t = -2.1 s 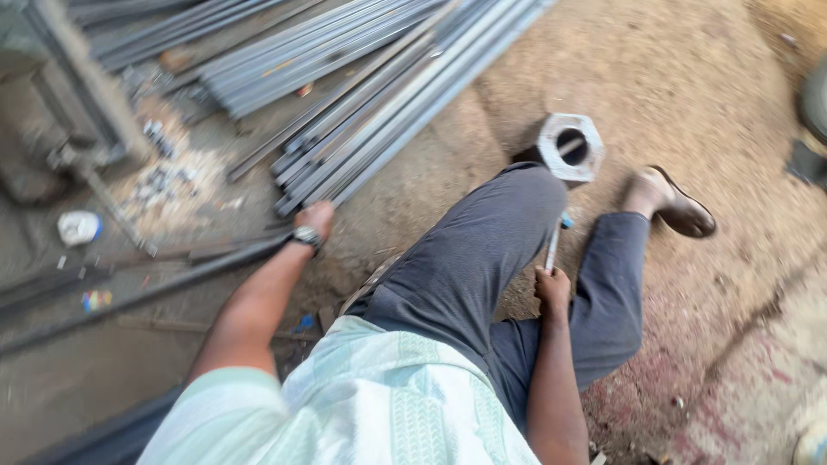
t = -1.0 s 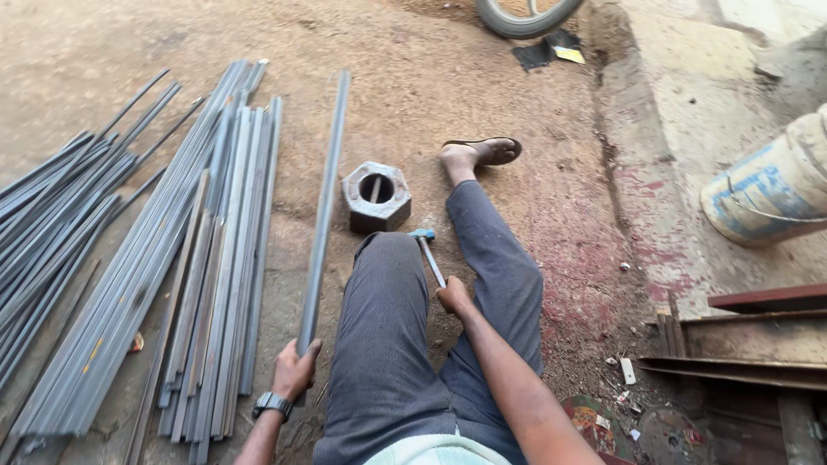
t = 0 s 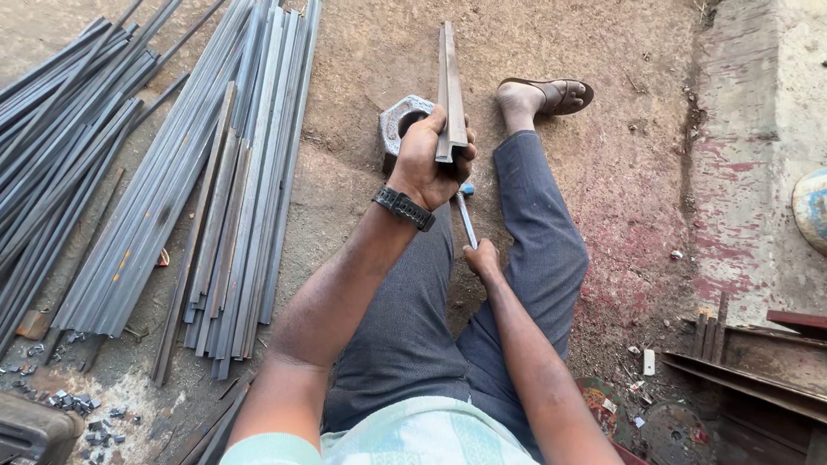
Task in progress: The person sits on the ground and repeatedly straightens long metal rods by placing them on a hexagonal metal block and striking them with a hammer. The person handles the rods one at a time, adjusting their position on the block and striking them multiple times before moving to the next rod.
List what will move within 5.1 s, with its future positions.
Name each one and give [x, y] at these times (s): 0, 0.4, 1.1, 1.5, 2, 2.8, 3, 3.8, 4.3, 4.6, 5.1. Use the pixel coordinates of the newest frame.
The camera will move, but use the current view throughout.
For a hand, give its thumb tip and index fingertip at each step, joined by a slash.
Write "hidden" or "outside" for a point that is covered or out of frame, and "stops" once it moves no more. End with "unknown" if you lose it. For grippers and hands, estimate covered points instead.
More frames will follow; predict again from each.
blue-headed hammer: [467, 218] [470, 207] [682, 281] [488, 154] [483, 202] [482, 208] [479, 213] [629, 99] [461, 133] [471, 197] [481, 224]
grey steel angle bar: [450, 93] [427, 123] [388, 185] [393, 191] [454, 102] [469, 84] [465, 88] [453, 98] [440, 99] [430, 131] [471, 66]
left hand: [434, 103]/[463, 119] [429, 151]/[432, 162] [352, 314]/[353, 304] [354, 319]/[349, 302] [442, 128]/[456, 142] [453, 92]/[486, 102] [433, 87]/[482, 106] [421, 211]/[419, 212] [408, 202]/[403, 207] [405, 216]/[406, 224] [452, 61]/[486, 83]
right hand: [465, 246]/[477, 247] [468, 234]/[470, 247] [555, 189]/[544, 164] [482, 186]/[480, 202] [476, 236]/[484, 245] [474, 240]/[484, 244] [470, 242]/[480, 249] [539, 172]/[529, 164] [476, 177]/[487, 185] [484, 246]/[491, 248] [484, 255]/[489, 254]

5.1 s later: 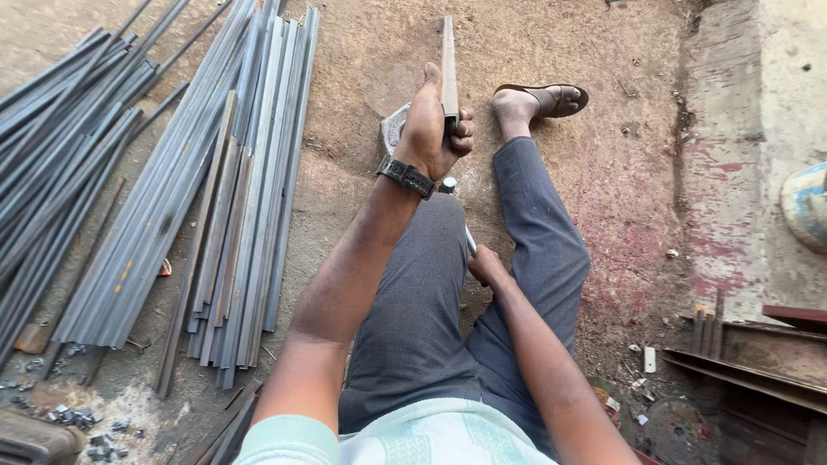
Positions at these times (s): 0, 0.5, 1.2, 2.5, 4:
grey steel angle bar: [448, 75] [451, 72] [458, 77] [401, 160] [285, 293]
left hand: [422, 67]/[457, 88] [423, 56]/[448, 69] [426, 66]/[458, 89] [363, 271]/[353, 252] [269, 326]/[275, 307]

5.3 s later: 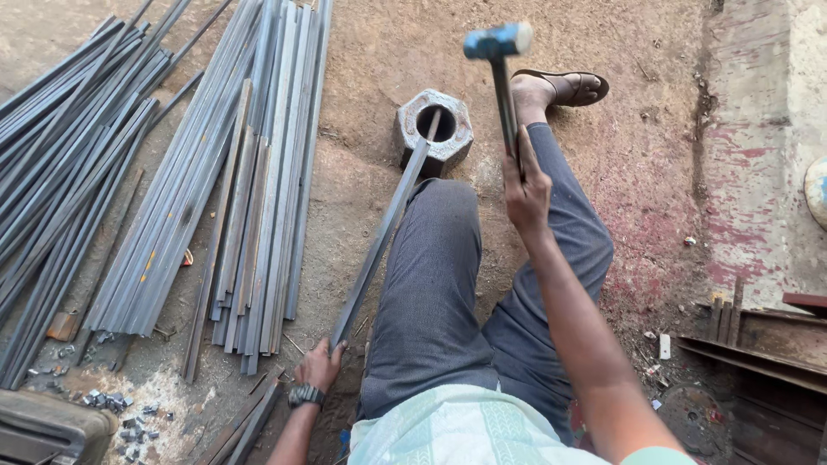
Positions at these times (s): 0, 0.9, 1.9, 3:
blue-headed hammer: [504, 93] [460, 124] hidden hidden
grey steel angle bar: [358, 287] [354, 286] [320, 362] hidden
left hand: [343, 343]/[330, 350] [343, 347]/[327, 361] [325, 388]/[311, 380] outside
right hand: [509, 158]/[523, 127] [476, 164]/[477, 142] [475, 212]/[465, 213] [439, 260]/[444, 259]

